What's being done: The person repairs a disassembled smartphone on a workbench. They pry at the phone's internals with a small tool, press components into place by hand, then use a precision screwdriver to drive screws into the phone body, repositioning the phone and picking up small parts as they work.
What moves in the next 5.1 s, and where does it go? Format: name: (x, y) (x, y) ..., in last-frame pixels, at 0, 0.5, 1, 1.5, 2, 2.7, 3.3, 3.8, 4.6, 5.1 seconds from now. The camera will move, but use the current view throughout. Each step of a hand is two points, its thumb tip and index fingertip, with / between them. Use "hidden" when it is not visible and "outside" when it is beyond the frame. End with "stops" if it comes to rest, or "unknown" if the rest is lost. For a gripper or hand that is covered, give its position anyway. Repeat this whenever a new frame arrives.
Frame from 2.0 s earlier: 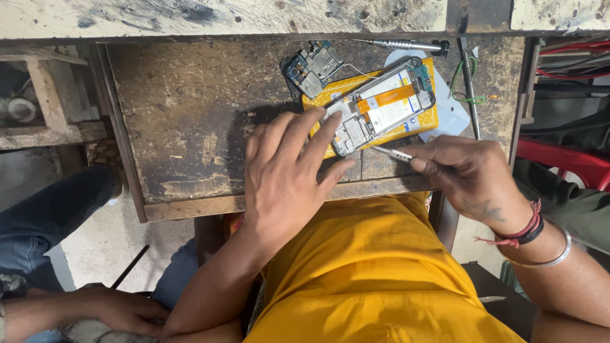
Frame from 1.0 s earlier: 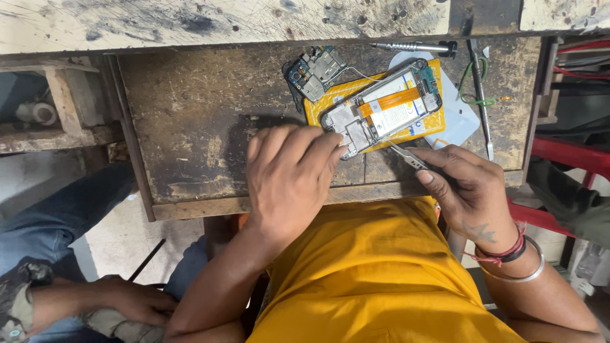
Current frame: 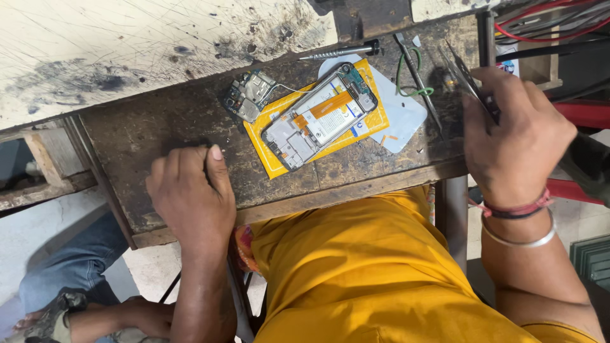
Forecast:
metal tweezers: (474, 88) (456, 74) stops
small orange flex cable: (387, 138) (387, 140) (367, 159) (345, 180) (335, 181) (326, 173) hidden hidden hidden hidden
left hand: (219, 148)/(210, 154) (242, 152)/(248, 141) (261, 162)/(256, 149) (343, 189)/(340, 176) (329, 193)/(335, 179) (318, 186)/(321, 174) (313, 175)/(320, 157) stops
right hand: (469, 99)/(480, 77) (395, 144)/(405, 132) (398, 142)/(408, 134) (368, 176)/(367, 168) (353, 184)/(353, 175) (354, 179)/(355, 169) (362, 164)/(343, 151) (366, 162)/(343, 150) (368, 165)/(342, 147) (358, 170)/(342, 148)

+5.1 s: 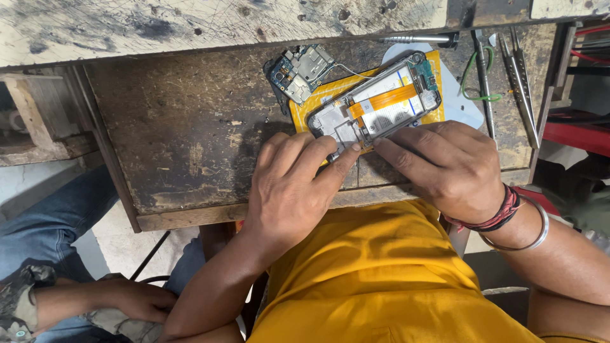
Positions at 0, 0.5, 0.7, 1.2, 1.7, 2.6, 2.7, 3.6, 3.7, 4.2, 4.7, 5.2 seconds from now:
right hand: (390, 169)/(380, 144) (395, 167)/(379, 143) (394, 168)/(380, 144) (388, 170)/(379, 146) (384, 169)/(379, 145) (388, 169)/(379, 143) (388, 169)/(379, 143) (388, 170)/(378, 143) (390, 170)/(377, 144) (386, 170)/(377, 144) (391, 161)/(378, 142) (388, 154)/(377, 141)

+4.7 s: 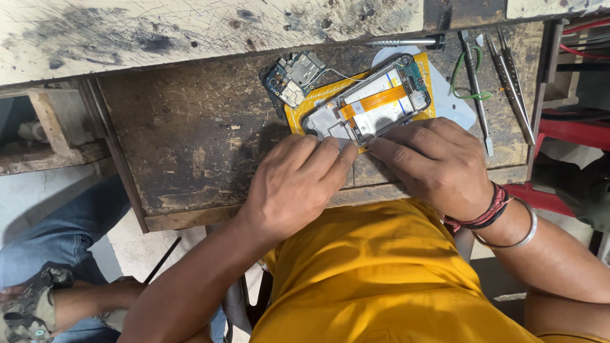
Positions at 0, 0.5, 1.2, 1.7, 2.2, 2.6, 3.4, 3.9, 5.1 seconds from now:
left hand: (334, 175)/(350, 144) (332, 172)/(350, 144) (336, 167)/(351, 141) (335, 164)/(346, 142) (334, 165)/(345, 143) (334, 166)/(348, 142) (342, 163)/(349, 140) (341, 164)/(351, 138) (352, 154)/(345, 150)
right hand: (389, 162)/(375, 143) (386, 155)/(373, 142) (386, 156)/(373, 141) (385, 153)/(373, 140) (384, 154)/(371, 141) (382, 161)/(369, 145) (390, 162)/(363, 144) (381, 156)/(366, 142) (373, 151)/(369, 135)

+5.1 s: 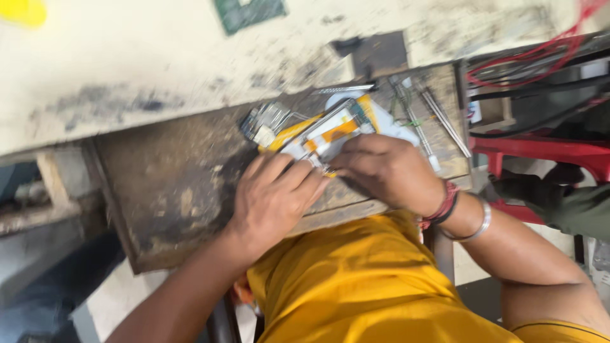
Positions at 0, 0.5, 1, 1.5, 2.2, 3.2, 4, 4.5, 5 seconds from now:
opened smartphone body: (326, 137) (311, 136) (310, 143) (323, 139) stops
left hand: (324, 183)/(317, 180) (315, 176)/(307, 173) (313, 178)/(308, 173) (324, 177)/(315, 173) stops
right hand: (343, 178)/(337, 165) (338, 167)/(326, 143) (341, 160)/(323, 116) (356, 158)/(334, 113) (340, 171)/(333, 114) (335, 169)/(335, 116) (336, 169)/(334, 114) (338, 169)/(323, 117) (334, 169)/(321, 119)

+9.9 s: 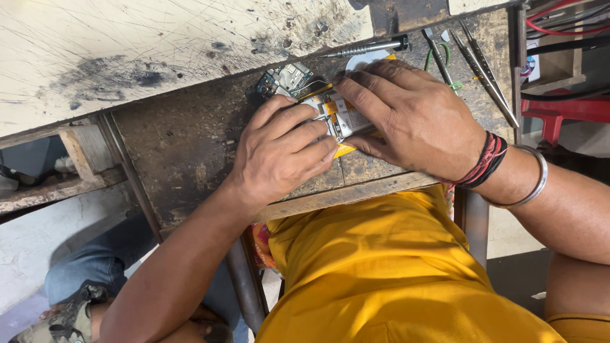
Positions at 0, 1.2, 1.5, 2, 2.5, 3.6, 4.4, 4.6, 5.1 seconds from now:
phone circuit board: (285, 82) (285, 82) (285, 82) (285, 82) (285, 82) (290, 78) (287, 82) (288, 92) (298, 120)
left hand: (332, 152)/(332, 140) (332, 160)/(333, 141) (331, 161)/(334, 142) (332, 158)/(332, 142) (333, 154)/(331, 142) (291, 96)/(266, 69) (286, 89)/(270, 78) (284, 101)/(267, 78) (292, 124)/(278, 95)
right hand: (357, 141)/(342, 82) (357, 143)/(341, 82) (358, 143)/(342, 81) (355, 139)/(340, 83) (352, 146)/(351, 80) (410, 98)/(411, 69) (398, 112)/(405, 85) stops

